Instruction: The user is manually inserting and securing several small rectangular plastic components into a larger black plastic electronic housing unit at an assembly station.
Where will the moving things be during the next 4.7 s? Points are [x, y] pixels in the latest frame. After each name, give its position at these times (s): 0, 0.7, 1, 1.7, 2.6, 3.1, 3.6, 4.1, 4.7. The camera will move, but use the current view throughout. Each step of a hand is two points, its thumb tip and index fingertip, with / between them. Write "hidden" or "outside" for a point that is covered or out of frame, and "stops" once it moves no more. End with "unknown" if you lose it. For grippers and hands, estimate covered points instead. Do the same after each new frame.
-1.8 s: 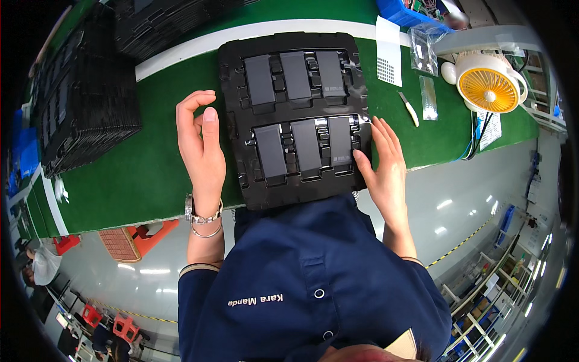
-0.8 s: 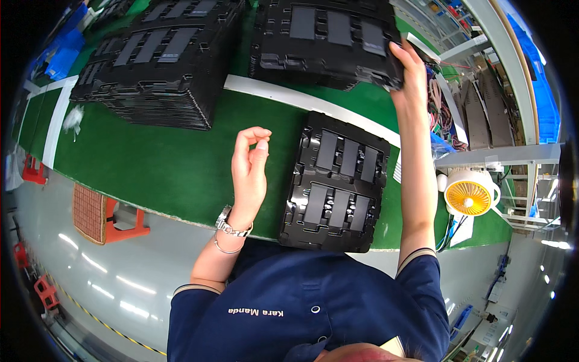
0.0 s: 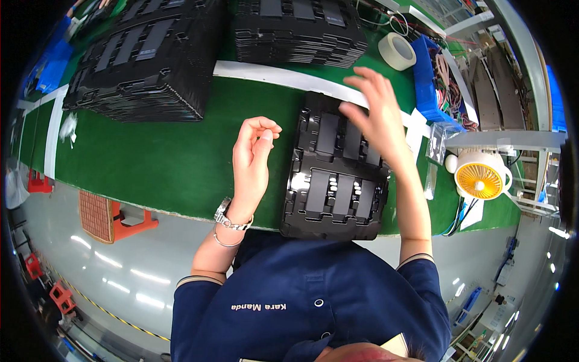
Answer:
dark gray rectangular component: [327, 133] [331, 136] [352, 112] [321, 142] [325, 147] [324, 147] [331, 148] [336, 155] [347, 130]
left hand: [269, 130]/[275, 127] [330, 106]/[337, 116] [325, 112]/[334, 145] [336, 131]/[322, 143] [335, 139]/[319, 145] [334, 137]/[321, 146] [337, 135]/[331, 145] [343, 139]/[331, 151] [335, 135]/[327, 106]
right hand: [349, 105]/[354, 79] [328, 150]/[334, 122] [361, 124]/[364, 115] [342, 147]/[338, 146] [336, 156]/[339, 156] [337, 147]/[333, 157] [347, 143]/[335, 154] [339, 152]/[336, 163] [349, 120]/[345, 109]

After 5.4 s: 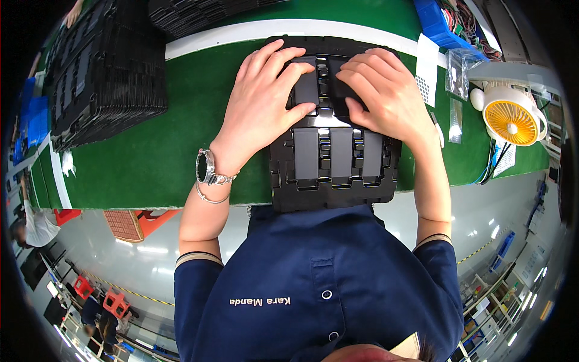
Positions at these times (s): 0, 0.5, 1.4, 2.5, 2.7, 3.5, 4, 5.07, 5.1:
dark gray rectangular component: [340, 81] [274, 107] [285, 117] [340, 77] stops
dark gray rectangular component: [371, 76] [371, 76] [371, 76] [371, 76] [368, 80] [354, 97] [284, 102] [299, 123] [300, 124]
left hand: [307, 103]/[308, 70] [283, 68]/[294, 91] [304, 91]/[299, 104] [318, 88]/[302, 74] [333, 113]/[330, 95] [304, 83]/[336, 108] [299, 81]/[293, 96] [308, 95]/[304, 102] [308, 96]/[304, 104]
right hand: [354, 92]/[349, 74] [323, 127]/[305, 112] [314, 102]/[314, 121] [351, 66]/[344, 48] [350, 66]/[346, 51] [360, 105]/[357, 88] [311, 94]/[308, 102] [315, 111]/[320, 121] [316, 113]/[320, 123]

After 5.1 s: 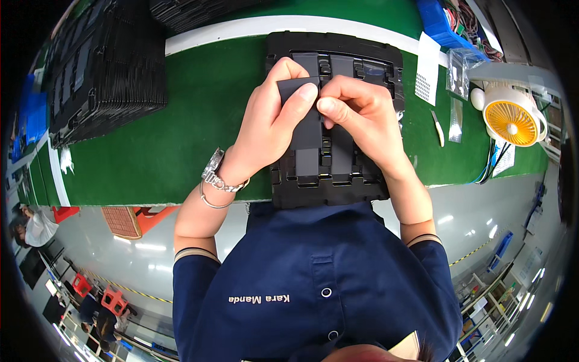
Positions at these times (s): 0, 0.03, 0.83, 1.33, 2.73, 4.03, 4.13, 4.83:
dark gray rectangular component: [300, 114] [301, 115] [373, 79] stops
dark gray rectangular component: [307, 160] [307, 160] [307, 160] [307, 160] [295, 157] [303, 154] [304, 151] hidden
dark gray rectangular component: [342, 150] [342, 150] [342, 150] [342, 150] [342, 150] [342, 150] [341, 149] [314, 152]
left hand: [310, 85]/[305, 93] [309, 87]/[305, 95] [342, 96]/[353, 71] [342, 94]/[351, 74] [311, 130]/[303, 138] [307, 136]/[299, 135] [306, 135]/[298, 125] [306, 115]/[333, 134]
right hand: [317, 102]/[321, 112] [318, 103]/[321, 114] [388, 107]/[387, 97] [369, 119]/[374, 108] [318, 145]/[319, 151] [348, 154]/[349, 127] [345, 168]/[341, 132] [335, 175]/[322, 175]

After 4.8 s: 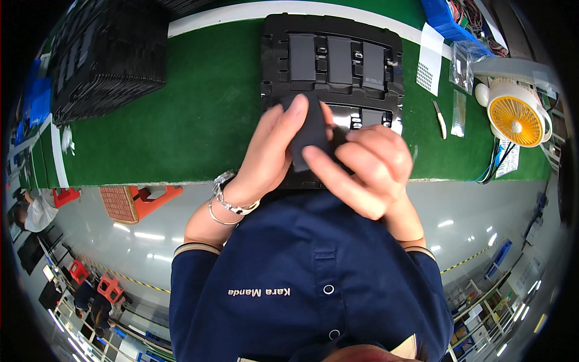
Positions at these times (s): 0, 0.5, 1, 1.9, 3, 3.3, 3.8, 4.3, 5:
dark gray rectangular component: [306, 131] [300, 125] [301, 126] [318, 146] [338, 131] stops
dark gray rectangular component: [372, 119] hidden hidden hidden [373, 134] [368, 125] [302, 132] stops
left hand: [298, 92]/[328, 116] [323, 105]/[314, 119] [322, 111]/[317, 117] [328, 124]/[321, 125] [296, 156]/[307, 131] [327, 155]/[328, 124] [320, 104]/[311, 120] [326, 114]/[309, 123] [322, 115]/[311, 122]
right hand: [328, 158]/[312, 155] [329, 118]/[323, 127] [327, 121]/[323, 130] [329, 130]/[324, 110] [384, 147]/[383, 128] [385, 143]/[381, 121] [338, 132]/[332, 130] [332, 136]/[336, 133] [327, 127]/[327, 138]

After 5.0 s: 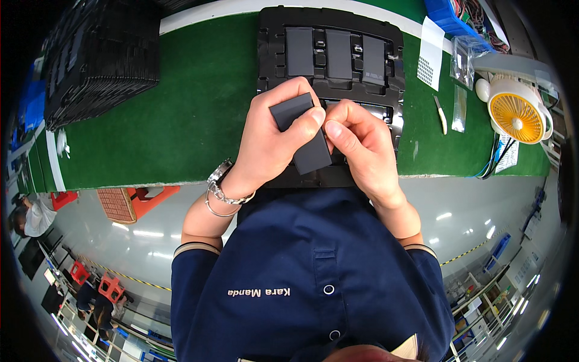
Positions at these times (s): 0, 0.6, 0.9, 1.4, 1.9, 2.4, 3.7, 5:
black plastic tray: [329, 94] [329, 94] [329, 94] [329, 94] [324, 94] outside outside hidden
dark gray rectangular component: [299, 52] [299, 52] [299, 52] [299, 52] [299, 52] hidden outside hidden
dark gray rectangular component: [338, 55] [338, 55] [338, 55] [338, 55] [338, 55] outside outside hidden
dark gray rectangular component: [374, 60] [374, 60] [374, 60] [374, 60] [374, 60] outside outside hidden
dark gray rectangular component: [299, 128] [299, 128] [299, 128] [299, 128] [299, 128] outside hidden hidden
dark gray rectangular component: [337, 128] [337, 128] [337, 128] [337, 128] [337, 128] outside hidden hidden
dark gray rectangular component: [301, 133] [311, 143] [315, 147] [375, 132] [367, 128] [339, 7] hidden hidden
dark gray rectangular component: hidden hidden hidden hidden hidden hidden [303, 57] [269, 82]
left hand: [321, 112]/[310, 120] [331, 107]/[322, 118] [337, 111]/[326, 119] [301, 106]/[285, 84] [267, 123]/[245, 80] [162, 3]/outside [288, 32]/[295, 17] [291, 59]/[279, 72]
right hand: [327, 125]/[327, 136] [325, 128]/[334, 137] [332, 137]/[338, 142] [385, 125]/[391, 113] [372, 158]/[380, 149] [432, 122]/[431, 116] [310, 73]/[310, 46] [299, 80]/[305, 82]

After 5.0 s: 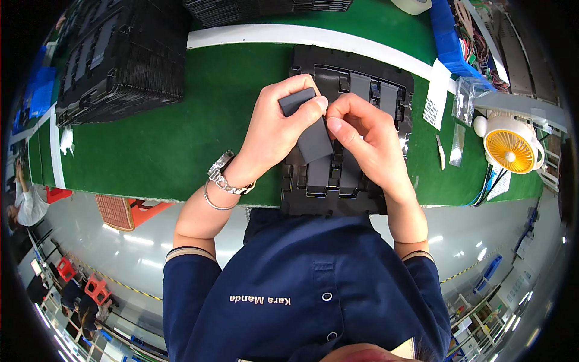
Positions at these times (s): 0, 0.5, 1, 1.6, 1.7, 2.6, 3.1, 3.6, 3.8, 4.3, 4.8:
dark gray rectangular component: [306, 125] [306, 128] [316, 137] [323, 138] [333, 111] [330, 83] stops
dark gray rectangular component: [360, 85] [360, 85] [360, 85] [360, 85] [361, 85] [369, 89] [310, 123] [314, 131] [319, 139] [316, 143] [364, 88]
left hand: [324, 102]/[310, 112] [325, 107]/[316, 116] [335, 97]/[328, 113] [335, 100]/[323, 96] [334, 95]/[317, 75] [328, 86]/[343, 108] [319, 95]/[311, 106] [331, 108]/[317, 114] [335, 101]/[326, 110] [337, 103]/[334, 105] [347, 114]/[339, 92]
right hand: [329, 123]/[332, 124] [330, 122]/[327, 131] [332, 121]/[332, 135] [331, 117]/[328, 99] [341, 95]/[337, 81] [380, 95]/[384, 80] [340, 110]/[331, 114] [335, 119]/[334, 131] [338, 117]/[333, 134] [330, 124]/[331, 136] [370, 82]/[368, 63]

